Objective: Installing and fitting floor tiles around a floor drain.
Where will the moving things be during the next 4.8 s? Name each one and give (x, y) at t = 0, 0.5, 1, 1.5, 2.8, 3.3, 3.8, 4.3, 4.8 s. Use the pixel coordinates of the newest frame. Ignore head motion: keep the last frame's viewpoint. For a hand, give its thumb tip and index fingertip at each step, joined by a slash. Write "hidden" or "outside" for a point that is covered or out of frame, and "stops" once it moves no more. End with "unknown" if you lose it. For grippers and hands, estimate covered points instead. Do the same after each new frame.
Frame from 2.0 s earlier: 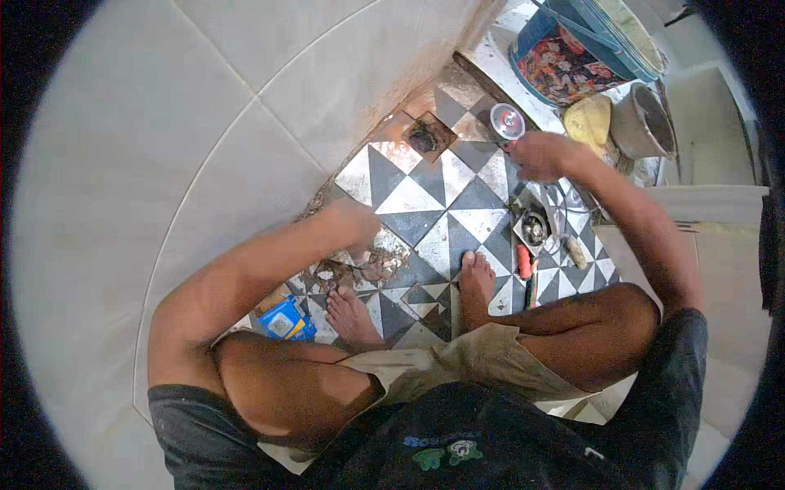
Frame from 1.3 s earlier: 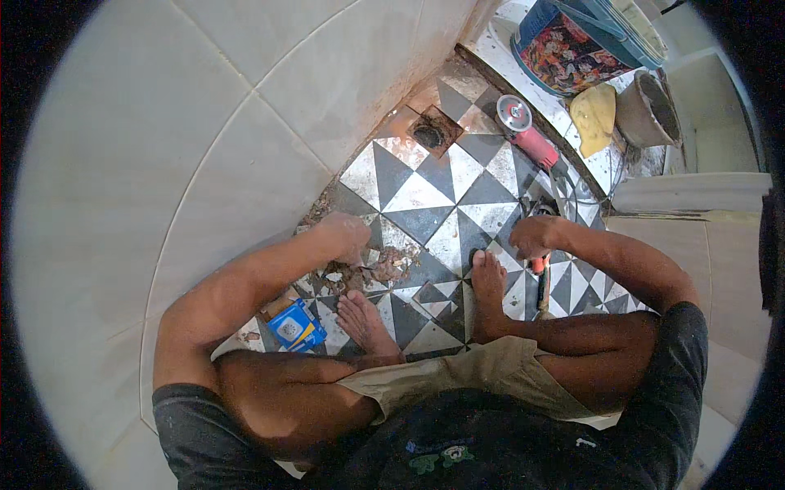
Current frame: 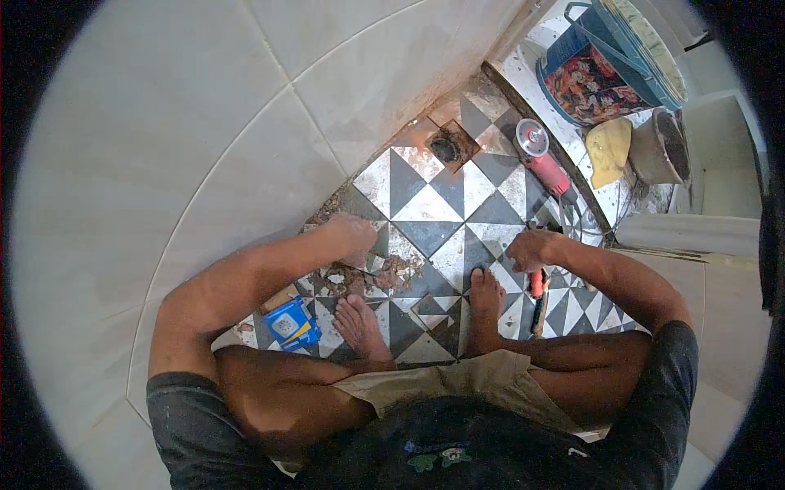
blue plastic bucket with koi print: (607, 67) (607, 67) (607, 67) (607, 67) (607, 67) (613, 63) (627, 68) (622, 70) (621, 62)
black water dipper: hidden hidden hidden hidden hidden (645, 49) (645, 49) (652, 95) hidden
left hand: (358, 264)/(355, 245) (355, 264)/(353, 247) (355, 263)/(354, 247) (355, 266)/(353, 250) (389, 265)/(389, 223) (620, 40)/(578, 23) (616, 68)/(575, 32) (639, 98)/(598, 48) (639, 90)/(596, 44)
right hand: (520, 269)/(517, 260) (515, 270)/(517, 259) (516, 270)/(519, 261) (516, 270)/(517, 261) (476, 294)/(472, 286) (686, 103)/(692, 96) (629, 89)/(635, 90) (634, 98)/(631, 96) (623, 112)/(623, 110)

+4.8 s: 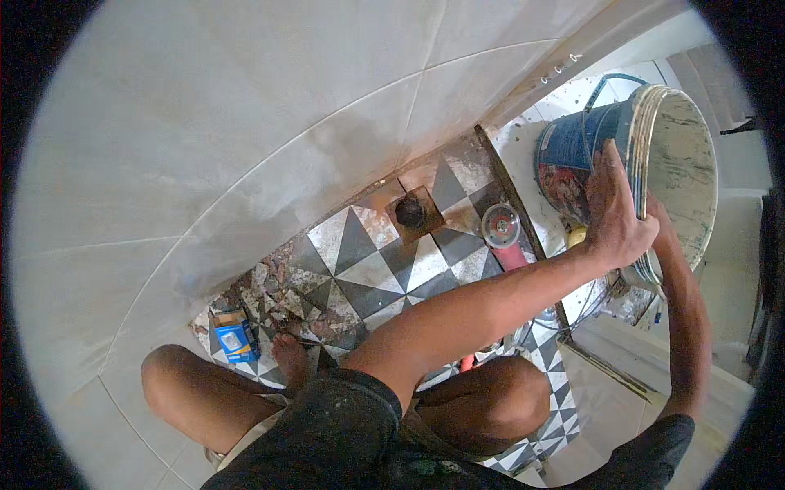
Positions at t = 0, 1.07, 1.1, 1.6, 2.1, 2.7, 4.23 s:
blue plastic bucket with koi print: (628, 174) (642, 164) (625, 170) stops
black water dipper: hidden (710, 152) (715, 153) (666, 163) (345, 321) (372, 305) (412, 279)
left hand: (639, 210)/(606, 142) (650, 183)/(606, 113) (642, 209)/(611, 136) (373, 405)/(393, 378) (297, 448)/(315, 428) (285, 447)/(300, 429) (273, 428)/(286, 407)
right hand: (623, 209)/(625, 205) (711, 176)/(705, 180) (717, 177)/(710, 182) (732, 217)/(714, 204) (496, 293)/(502, 278) (480, 290)/(489, 276) (463, 204)/(474, 192)

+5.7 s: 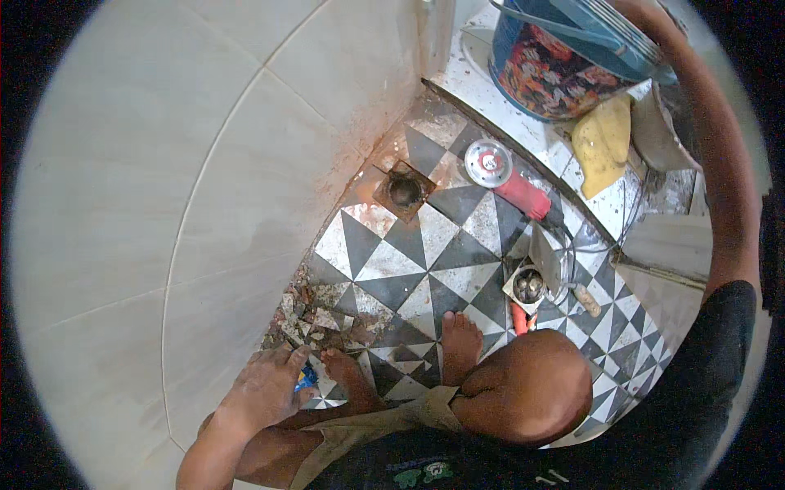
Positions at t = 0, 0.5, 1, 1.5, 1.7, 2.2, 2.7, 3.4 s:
black water dipper: hidden hidden outside hidden hidden (404, 146) (421, 226) (439, 227)
left hand: (312, 394)/(300, 348) (317, 405)/(304, 357) (315, 400)/(301, 349) (321, 424)/(316, 379) (317, 429)/(315, 386) (303, 439)/(300, 403) (295, 430)/(298, 405) (310, 445)/(312, 409)
right hand: (617, 19)/(593, 12) (541, 41)/(536, 36) (616, 11)/(616, 9) unknown

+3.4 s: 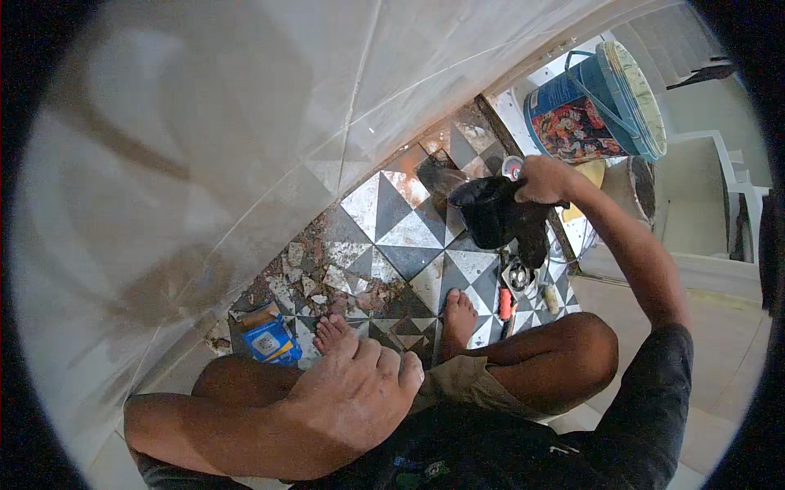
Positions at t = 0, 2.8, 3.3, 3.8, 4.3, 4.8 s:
left hand: (391, 410)/(408, 356) (411, 260)/(394, 198) (413, 260)/(396, 197) (352, 270)/(356, 257) (351, 313)/(349, 306) (341, 308)/(339, 307)

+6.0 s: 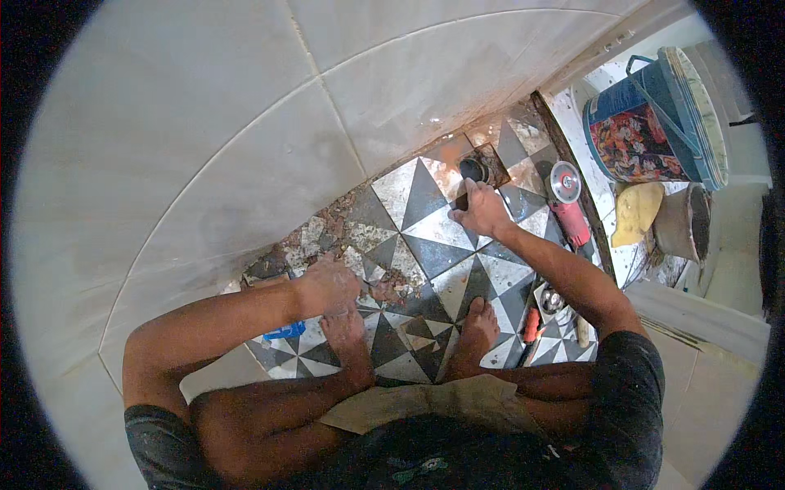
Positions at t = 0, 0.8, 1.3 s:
notched floor tile with grey and white triangles: (445, 205) (450, 215) (286, 267)
left hand: (344, 305)/(346, 287) (328, 296)/(311, 248) (240, 314)/(233, 309)
right hand: (454, 216)/(468, 187) (482, 203)/(498, 190) (251, 325)/(250, 315)

